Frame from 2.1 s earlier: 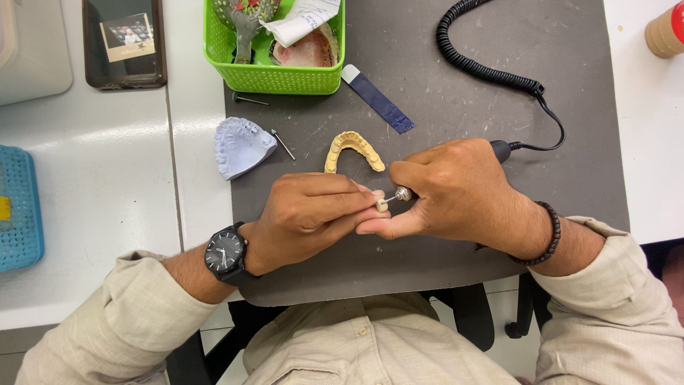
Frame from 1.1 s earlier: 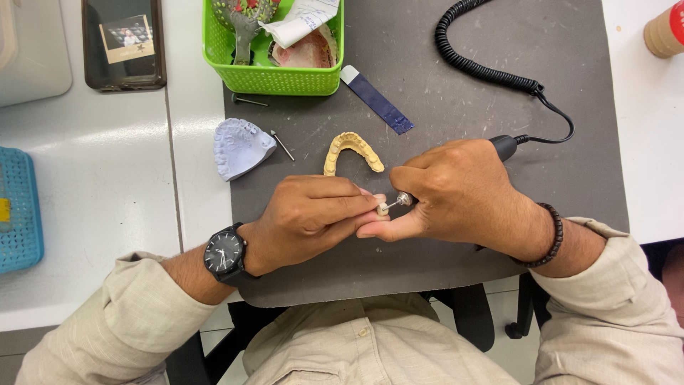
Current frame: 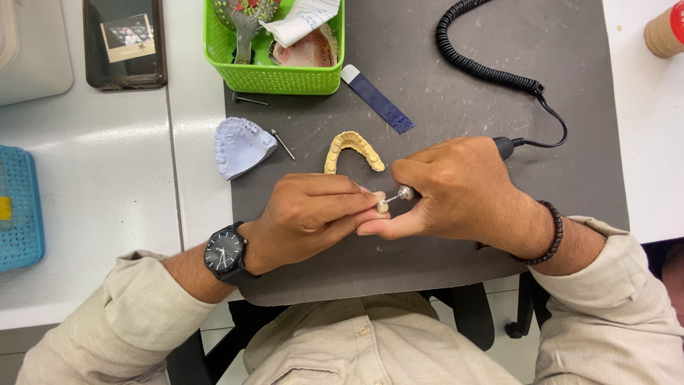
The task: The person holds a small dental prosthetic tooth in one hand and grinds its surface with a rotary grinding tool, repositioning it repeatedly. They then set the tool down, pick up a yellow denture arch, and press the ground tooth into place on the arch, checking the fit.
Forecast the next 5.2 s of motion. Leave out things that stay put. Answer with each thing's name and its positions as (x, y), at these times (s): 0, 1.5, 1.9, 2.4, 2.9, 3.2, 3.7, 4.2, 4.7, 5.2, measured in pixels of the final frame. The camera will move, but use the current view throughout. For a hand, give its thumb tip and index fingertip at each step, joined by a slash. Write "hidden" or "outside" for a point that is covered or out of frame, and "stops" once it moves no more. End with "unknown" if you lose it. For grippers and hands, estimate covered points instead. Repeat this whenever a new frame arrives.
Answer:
small white prosthetic tooth: (383, 206) (384, 209) (383, 209) (382, 206) (373, 186) (365, 175) (366, 187) (368, 185) (377, 198) (379, 197)
black corded rotary grinding tool: (460, 168) (462, 169) (461, 169) (459, 171) (444, 184) (442, 180) (443, 172) (441, 172) (451, 165) (451, 167)
left hand: (371, 219)/(378, 199) (371, 219)/(379, 201) (372, 219)/(378, 199) (372, 214)/(380, 196) (367, 195)/(371, 174) (360, 186)/(369, 160) (365, 203)/(370, 175) (363, 196)/(365, 177) (366, 210)/(376, 187) (368, 207)/(375, 189)
right hand: (365, 234)/(430, 196) (366, 238)/(429, 199) (365, 236)/(427, 198) (363, 234)/(426, 202) (381, 207)/(408, 188) (383, 179)/(386, 168) (383, 195)/(371, 183) (388, 193)/(375, 175) (360, 219)/(421, 191) (359, 220)/(416, 196)

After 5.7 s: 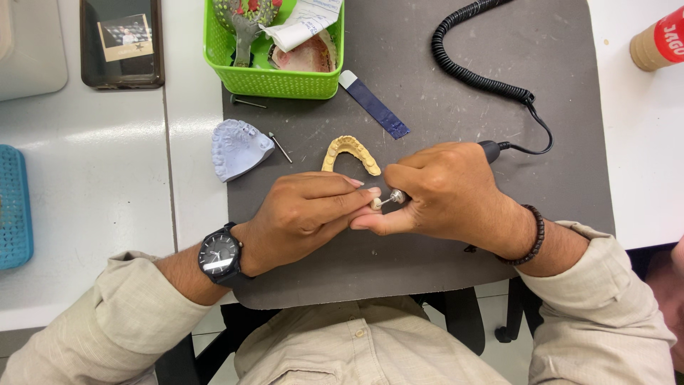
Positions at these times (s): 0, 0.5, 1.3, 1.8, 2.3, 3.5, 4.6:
right hand: (355, 223)/(416, 197) (359, 234)/(425, 200) stops

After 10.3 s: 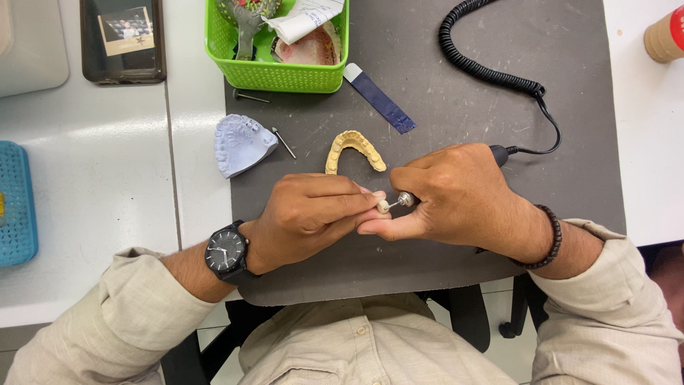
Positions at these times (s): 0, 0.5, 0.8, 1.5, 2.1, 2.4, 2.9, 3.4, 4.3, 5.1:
small white prosthetic tooth: (383, 206) (367, 167) (362, 170) (349, 177) (349, 177) (349, 177) (349, 177) (349, 177) (368, 154) (364, 155)
black corded rotary grinding tool: (456, 174) (465, 155) (486, 95) (469, 94) (482, 107) stops
yellow denture arch: (354, 148) (354, 148) (354, 148) (354, 148) (354, 148) (354, 148) (354, 148) (354, 148) (346, 161) (348, 169)
left hand: (372, 218)/(379, 198) (358, 182)/(366, 159) (350, 181)/(353, 170) (334, 195)/(331, 167) (308, 275)/(298, 239) (311, 288)/(305, 245) (336, 227)/(319, 199) (350, 213)/(359, 143) (355, 216)/(354, 127) (349, 218)/(359, 156)
right hand: (364, 232)/(424, 206) (393, 167)/(418, 158) (431, 92)/(430, 78) (411, 87)/(419, 69) (405, 103)/(409, 74) (366, 171)/(372, 149) (367, 200)/(359, 187) (367, 194)/(358, 174) (375, 167)/(373, 150) (376, 163)/(370, 147)

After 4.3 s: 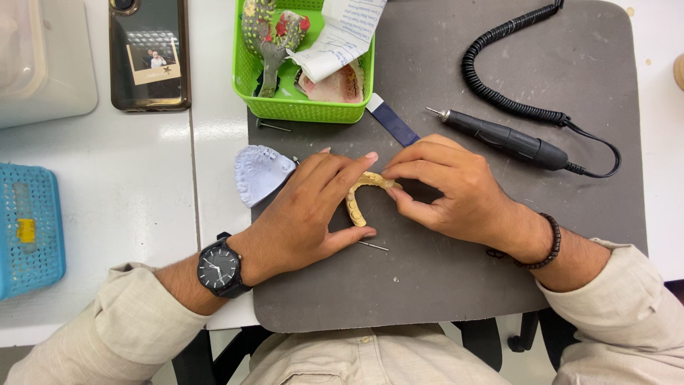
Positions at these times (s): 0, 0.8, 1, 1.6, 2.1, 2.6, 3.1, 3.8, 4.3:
small white prosthetic tooth: (387, 183) (382, 184) (387, 179) (399, 178) (382, 195) (382, 200) (385, 202) (386, 201) (387, 188)
left hand: (370, 238)/(372, 153) (364, 241)/(376, 180) (377, 236)/(366, 176) (364, 215)/(365, 175) (366, 214)/(366, 174) (365, 214)/(365, 174) (365, 214)/(365, 174) (362, 217)/(363, 175) (364, 206)/(374, 188)
right hand: (392, 191)/(390, 176) (392, 188)/(388, 173) (396, 187)/(389, 163) (404, 191)/(398, 167) (389, 200)/(381, 185) (382, 208)/(381, 195) (386, 211)/(382, 195) (390, 213)/(381, 190) (392, 197)/(389, 167)

